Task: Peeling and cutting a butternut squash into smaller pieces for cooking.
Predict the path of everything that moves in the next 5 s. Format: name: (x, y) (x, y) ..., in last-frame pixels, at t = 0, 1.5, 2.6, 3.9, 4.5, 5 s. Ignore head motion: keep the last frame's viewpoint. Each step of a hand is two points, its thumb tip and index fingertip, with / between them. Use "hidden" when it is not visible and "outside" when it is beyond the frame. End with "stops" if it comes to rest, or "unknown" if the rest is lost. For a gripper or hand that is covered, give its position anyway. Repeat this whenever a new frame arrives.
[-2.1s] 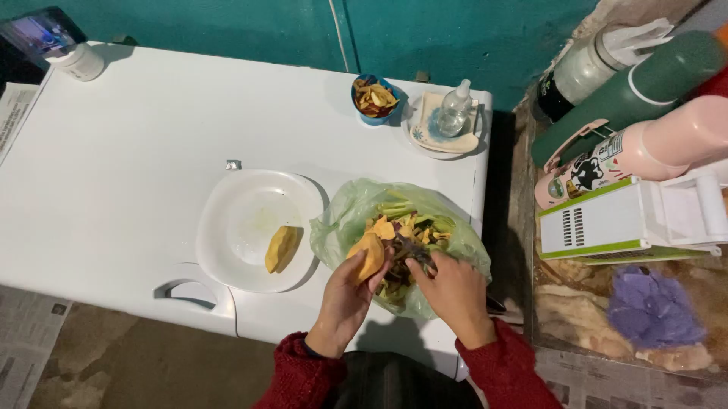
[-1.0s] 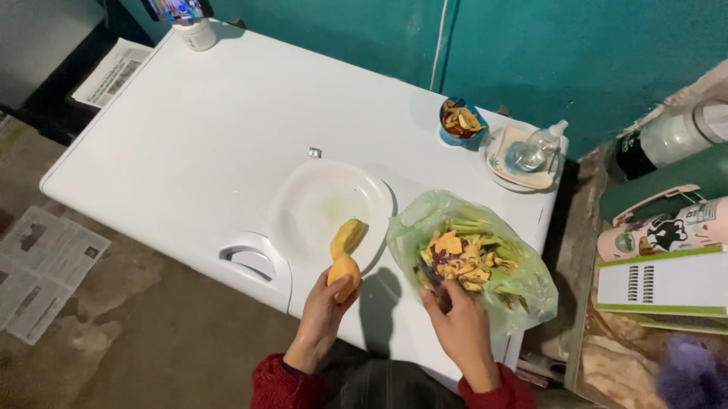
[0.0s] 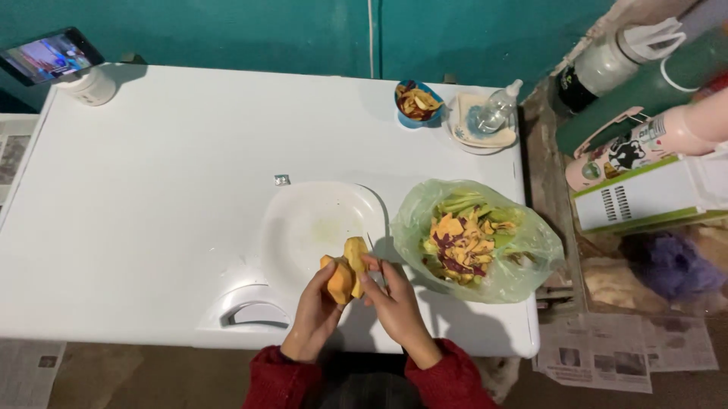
orange peeled vegetable piece: (338, 279) outside outside outside outside outside
long yellow peeled vegetable piece: (357, 265) outside outside outside outside outside
small black-handled knife: (383, 290) outside outside outside stops
left hand: (329, 263)/(346, 260) outside outside outside outside outside
right hand: (365, 273)/(364, 257) outside outside outside outside outside

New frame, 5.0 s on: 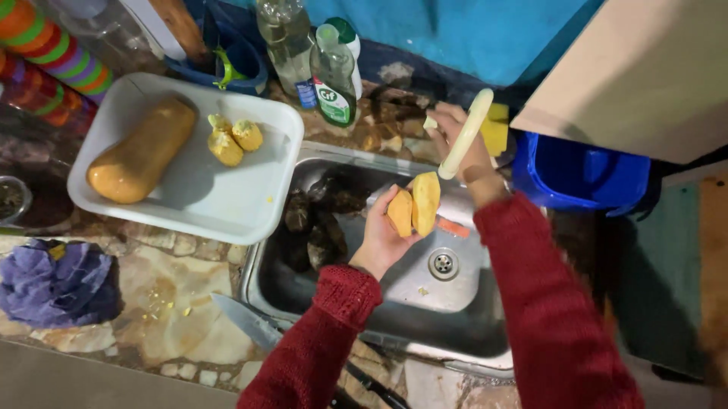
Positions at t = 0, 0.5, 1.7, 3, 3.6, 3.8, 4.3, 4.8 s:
orange peeled vegetable piece: (400, 212) (412, 216) (423, 191) (427, 203) (422, 199) (412, 200) stops
long yellow peeled vegetable piece: (425, 202) (430, 217) (435, 229) (457, 207) (443, 206) (431, 207) stops
left hand: (392, 188)/(415, 184) (406, 192)/(424, 191) (430, 217)/(418, 170) (419, 186)/(432, 185) (425, 208)/(421, 179) (415, 208)/(408, 179) stops
right hand: (429, 132)/(432, 114) (421, 183)/(425, 179) (444, 179)/(427, 188) (453, 195)/(456, 188) (444, 194)/(439, 191) (433, 197)/(429, 193) (425, 199)/(421, 194) (426, 202)/(423, 194)

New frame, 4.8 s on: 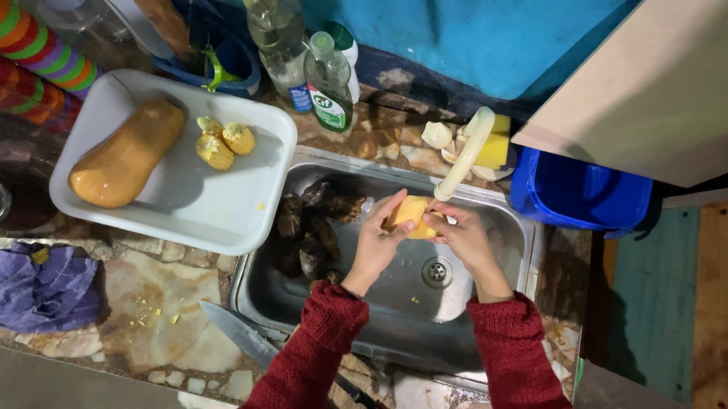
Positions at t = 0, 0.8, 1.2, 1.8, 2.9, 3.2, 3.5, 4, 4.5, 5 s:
orange peeled vegetable piece: (409, 215) (394, 214) (406, 212) (416, 210) (395, 228) (388, 236) (372, 251) (343, 297) (331, 317) (270, 357)
long yellow peeled vegetable piece: (428, 224) (426, 226) (440, 221) (432, 220) (413, 229) (408, 236) (391, 253) (360, 298) (354, 317) (290, 357)
left hand: (413, 224)/(405, 194) (386, 208)/(395, 199) (392, 207)/(407, 208) (428, 217)/(416, 191) (405, 224)/(403, 208) (401, 237)/(396, 219) (385, 249)/(381, 238) (353, 291)/(350, 282) (323, 310)/(342, 299) (266, 350)/(275, 333)
right hand: (427, 215)/(424, 206) (432, 211)/(430, 207) (456, 210)/(456, 203) (442, 201)/(435, 198) (437, 229)/(419, 200) (444, 240)/(424, 202) (450, 185)/(440, 169) (428, 147)/(419, 131) (435, 283)/(426, 263) (338, 407)/(345, 378)

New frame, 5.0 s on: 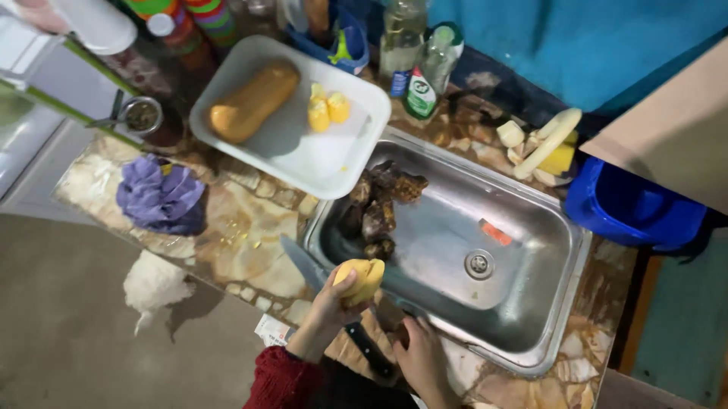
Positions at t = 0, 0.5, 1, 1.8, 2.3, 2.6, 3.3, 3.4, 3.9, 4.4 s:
orange peeled vegetable piece: (351, 278) (261, 278) (151, 278) outside outside outside outside outside outside outside
long yellow peeled vegetable piece: (369, 283) (276, 280) (164, 277) outside outside outside outside outside outside outside
small black-handled knife: (400, 331) (380, 315) (328, 271) (28, 221) outside outside outside outside outside outside
left hand: (352, 270)/(357, 262) (252, 269)/(268, 261) (131, 271)/(163, 258) outside outside outside outside outside outside outside
right hand: (396, 340)/(405, 318) (372, 328)/(385, 319) (315, 295)/(324, 281) (2, 239)/(12, 227) outside outside outside outside outside outside

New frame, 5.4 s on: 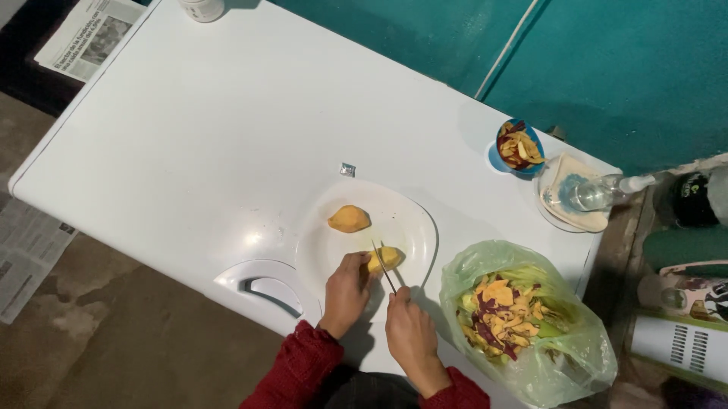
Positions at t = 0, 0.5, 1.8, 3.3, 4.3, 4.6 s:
small black-handled knife: (387, 274) (385, 272) (379, 265) (379, 251) stops
right hand: (390, 298)/(400, 305) (386, 293)/(398, 297) (390, 297)/(396, 286) (387, 282)/(390, 275) (386, 288)/(393, 280) (387, 277)/(396, 273)

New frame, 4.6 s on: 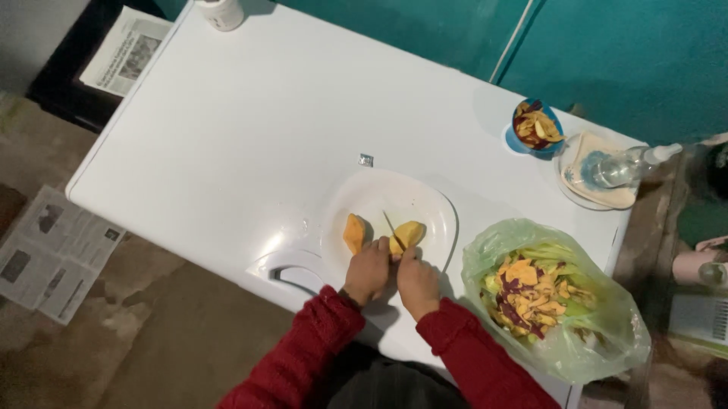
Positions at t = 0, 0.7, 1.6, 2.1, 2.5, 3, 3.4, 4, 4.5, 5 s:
orange peeled vegetable piece: (355, 233) (355, 233) (391, 240) (412, 261) (410, 262) (398, 250) (394, 245) (383, 237) (380, 231) (399, 227)
long yellow peeled vegetable piece: (405, 237) (409, 243) (412, 214) stops
small black-handled knife: (397, 237) (418, 253) (428, 254) (413, 244) (411, 249) (406, 256) (392, 251) (384, 242) stops
left hand: (393, 258)/(384, 248) (399, 245)/(386, 238) (392, 246)/(383, 231) (389, 268)/(380, 253) (398, 267)/(381, 250) (384, 248)/(370, 237) (382, 245)/(369, 236) (378, 242)/(371, 237) (387, 257)/(388, 221) (394, 259)/(390, 222)
right hand: (405, 262)/(413, 257) (419, 277)/(425, 271) (432, 273)/(434, 272) (417, 269)/(424, 272) (413, 275)/(420, 274) (408, 280)/(414, 279) (396, 281)/(403, 277) (390, 287)/(399, 264) (390, 280)/(397, 264) (384, 274)/(391, 262)

